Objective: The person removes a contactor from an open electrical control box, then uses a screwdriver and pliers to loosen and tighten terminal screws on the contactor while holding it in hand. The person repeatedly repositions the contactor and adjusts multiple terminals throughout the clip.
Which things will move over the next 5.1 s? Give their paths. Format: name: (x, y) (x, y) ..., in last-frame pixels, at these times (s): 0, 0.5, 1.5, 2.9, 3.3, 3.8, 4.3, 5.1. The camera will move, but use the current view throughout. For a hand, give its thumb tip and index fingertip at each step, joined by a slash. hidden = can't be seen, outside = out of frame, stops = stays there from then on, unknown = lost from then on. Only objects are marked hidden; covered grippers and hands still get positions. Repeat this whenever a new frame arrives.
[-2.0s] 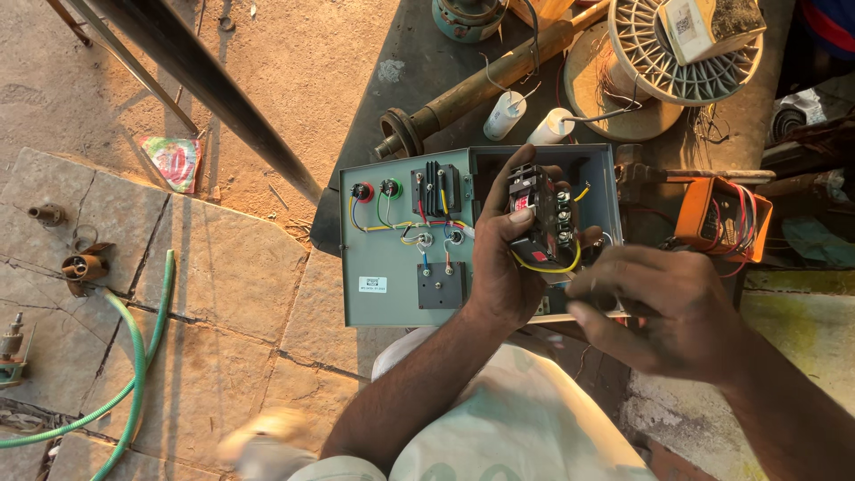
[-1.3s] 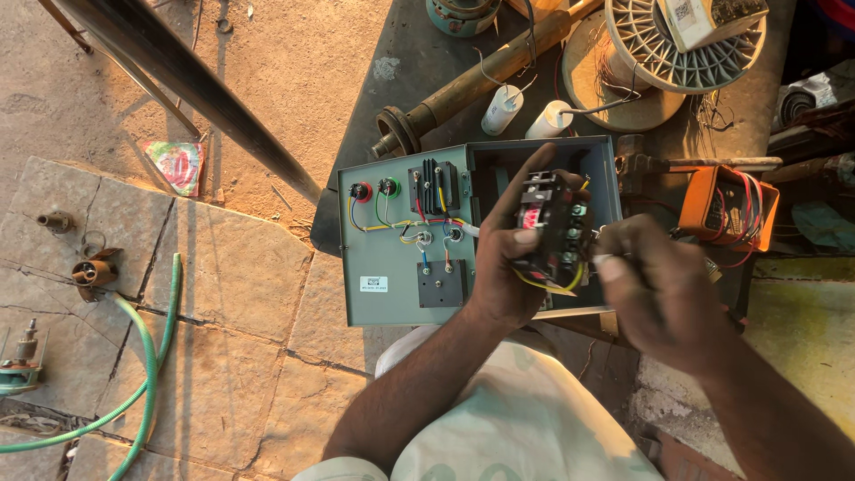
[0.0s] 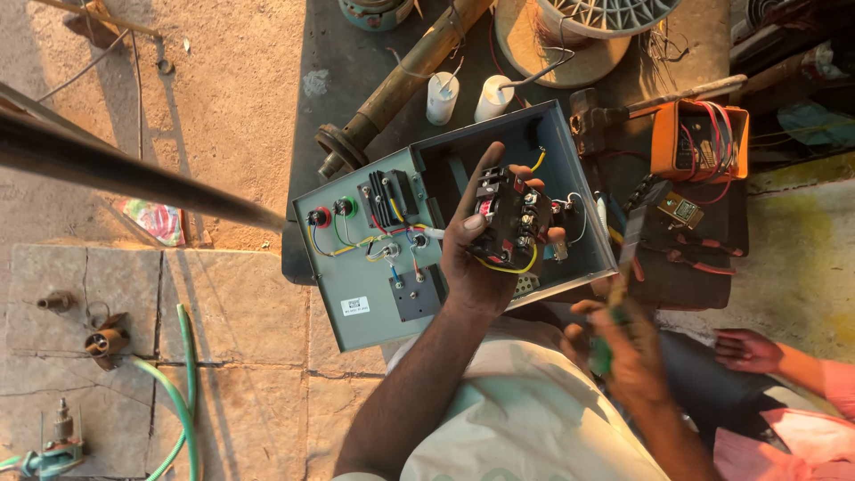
black contactor with yellow wire: (509, 218) (549, 234) (539, 233) (522, 234) (521, 242) (530, 243) (536, 250) (527, 241)
green-handled screwdriver: (621, 283) (672, 321) (656, 316) (653, 321) (640, 333) (656, 334) (638, 353) (698, 244)
left hand: (478, 222)/(500, 147) (526, 222)/(555, 158) (530, 235)/(551, 169) (511, 241)/(527, 160) (507, 246)/(521, 169) (519, 244)/(535, 175) (527, 251)/(544, 185) (511, 234)/(533, 174)
right hand: (601, 316)/(594, 285) (703, 380)/(687, 323) (696, 369)/(711, 324) (696, 320)/(687, 292) (684, 346)/(677, 295) (690, 367)/(705, 316) (678, 367)/(697, 335) (646, 277)/(656, 263)

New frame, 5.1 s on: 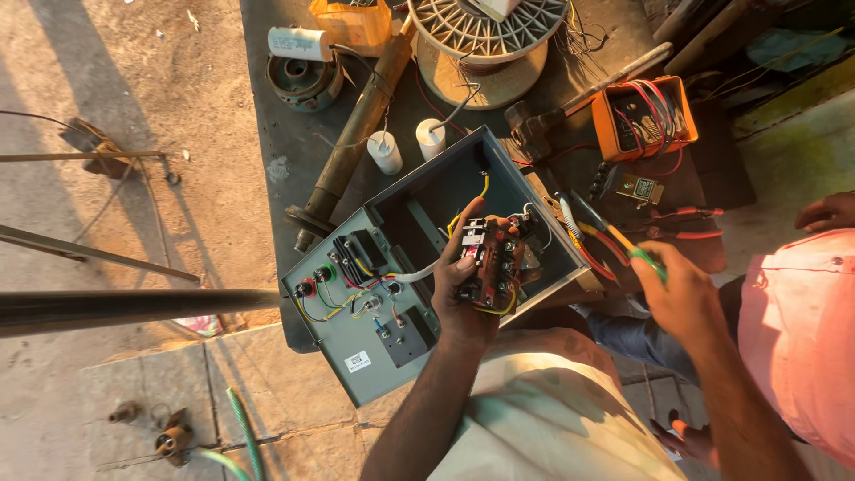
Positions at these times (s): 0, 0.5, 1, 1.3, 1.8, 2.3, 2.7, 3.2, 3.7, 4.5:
black contactor with yellow wire: (489, 263) (556, 239) (609, 217) (598, 213) (568, 231) (567, 242) (576, 244) (576, 248) (545, 257) (544, 253)
green-handled screwdriver: (619, 237) (677, 154) stops
dark contactor cover plate: hidden hidden hidden hidden hidden hidden (596, 245) (596, 252) (726, 248) hidden
left hand: (467, 263)/(481, 199) (537, 235)/(545, 178) (599, 215)/(592, 153) (599, 217)/(576, 157) (544, 223)/(570, 164) (548, 232)/(579, 175) (548, 231)/(587, 181) (557, 245)/(577, 190) (520, 246)/(545, 196) (507, 232)/(554, 195)
right hand: (635, 259)/(642, 242) (632, 227)/(628, 206) (661, 284)/(664, 246) (620, 270)/(626, 248) (669, 251)/(667, 237) (596, 219)/(591, 210) (649, 233)/(639, 228) (562, 295)/(592, 199) (808, 275)/(685, 227) (613, 238)/(670, 210)

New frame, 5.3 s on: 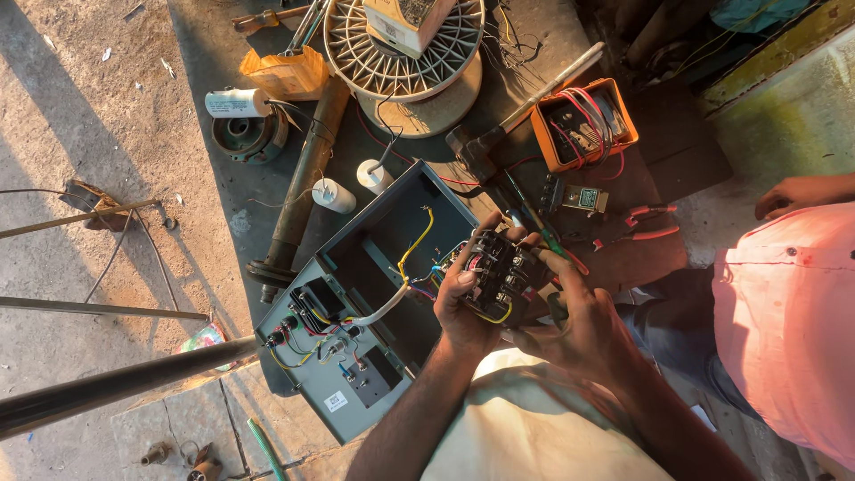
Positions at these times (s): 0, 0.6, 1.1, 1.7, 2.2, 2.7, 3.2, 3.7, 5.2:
black contactor with yellow wire: (501, 274) (498, 278) (489, 276) (492, 284) (487, 283) (489, 284) (491, 285) (491, 283) (472, 270)
green-handled screwdriver: (537, 220) (537, 220) (537, 220) (537, 220) (537, 220) (537, 220) (537, 220) (537, 220) (608, 311)
black contactor piece with red label: (525, 277) (522, 283) (514, 282) (515, 288) (510, 286) (514, 288) (515, 288) (515, 286) hidden
left hand: (466, 276)/(500, 214) (460, 280)/(495, 218) (446, 274)/(484, 217) (449, 279)/(488, 224) (447, 282)/(483, 226) (449, 281)/(487, 226) (452, 282)/(489, 227) (453, 278)/(490, 224) (443, 282)/(467, 207)
right hand: (509, 336)/(541, 248) (509, 342)/(536, 249) (593, 272)/(587, 243) (620, 259)/(626, 250) (608, 250)/(611, 240) (630, 250)/(634, 241) (611, 252)/(619, 249) (603, 258)/(605, 249) (646, 333)/(647, 300)

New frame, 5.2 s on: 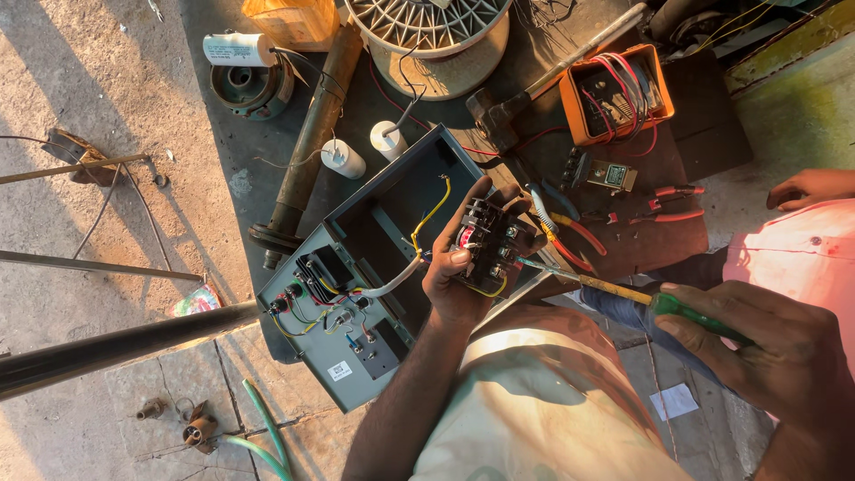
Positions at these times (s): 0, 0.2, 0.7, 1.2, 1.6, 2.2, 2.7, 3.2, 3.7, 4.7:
black contactor with yellow wire: (492, 246) (492, 247) (498, 251) (497, 251) (497, 250) (494, 241) (487, 238) (511, 214) (495, 212) (482, 216)
green-handled screwdriver: (635, 295) (635, 297) (632, 305) (636, 304) (635, 299) (595, 238) (563, 220) stops
left hand: (463, 257)/(489, 178) (467, 261)/(491, 180) (481, 265)/(501, 185) (479, 265)/(503, 185) (476, 262)/(500, 184) (466, 251)/(493, 177) (467, 249)/(483, 177) (528, 236)/(499, 159) (492, 229)/(481, 150) (441, 210)/(474, 154)
right hand: (668, 319)/(673, 285) (669, 322)/(675, 286) (663, 346)/(681, 308) (656, 341)/(682, 299) (664, 336)/(688, 307) (601, 254)/(622, 241) (573, 228)/(560, 215) (564, 191)/(533, 165) (576, 188)/(550, 166) (666, 241)/(674, 217)

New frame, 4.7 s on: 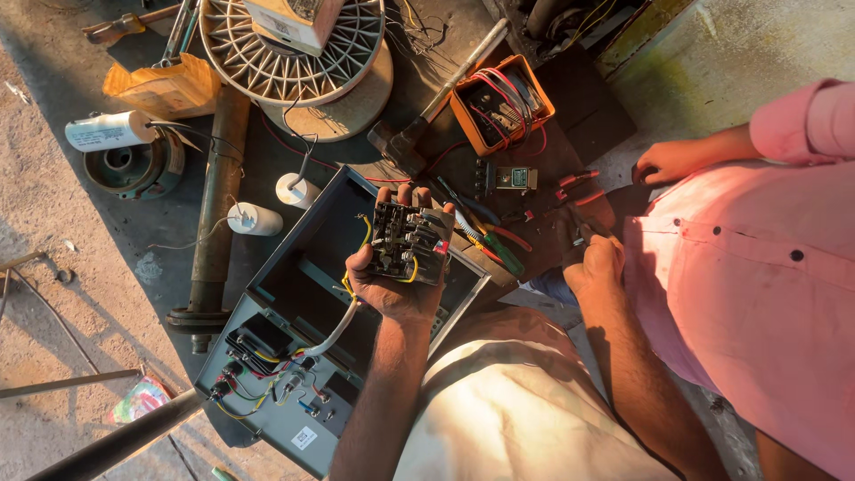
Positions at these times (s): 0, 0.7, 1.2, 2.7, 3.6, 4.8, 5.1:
black contactor with yellow wire: (407, 244) (410, 250) (410, 253) (417, 257) (410, 271) (449, 264) (465, 264)
black contactor piece with red label: (433, 243) (436, 250) (435, 252) (534, 235) hidden hidden hidden
left hand: (365, 249)/(385, 188) (367, 253)/(387, 195) (367, 257)/(389, 197) (376, 267)/(396, 201) (371, 280)/(388, 214) (403, 265)/(439, 208) (414, 266)/(456, 207)
right hand: (583, 222)/(584, 199) (583, 215)/(587, 190) (567, 215)/(564, 189) (513, 276)/(537, 205) (531, 220)/(527, 205) (590, 212)/(595, 196) (580, 218)/(590, 201)

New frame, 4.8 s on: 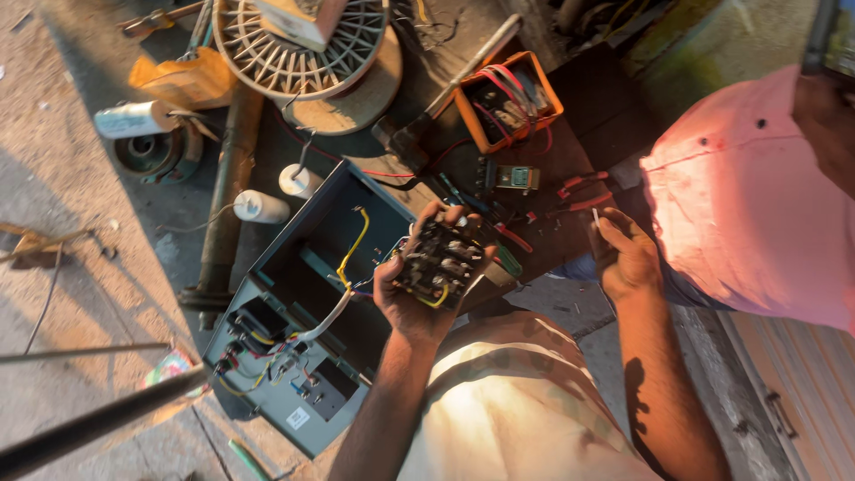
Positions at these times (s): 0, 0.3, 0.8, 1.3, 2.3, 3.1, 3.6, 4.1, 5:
black contactor with yellow wire: (441, 261) (456, 261) (475, 264) (461, 277) (433, 319) (462, 302) (465, 298) (457, 294) (454, 281)
small metal contact strip: (596, 215) (586, 225) (588, 228) (591, 207) (544, 238) (544, 238) (544, 238) hidden hidden
small metal contact strip: hidden hidden hidden hidden hidden hidden (553, 233) (493, 308) hidden
left hand: (394, 259)/(435, 204) (403, 260)/(452, 204) (410, 247)/(481, 204) (398, 264)/(464, 218) (372, 313)/(435, 257) (402, 293)/(461, 243) (413, 294)/(461, 237) (420, 307)/(447, 237) (417, 300)/(442, 232)
right hand: (598, 215)/(604, 199) (588, 220)/(600, 204) (591, 226)/(591, 209) (599, 211)/(596, 196) (558, 226)/(562, 216) (561, 222)/(548, 208) (563, 242)/(559, 231) (500, 306)/(493, 292) (482, 296)/(487, 281)

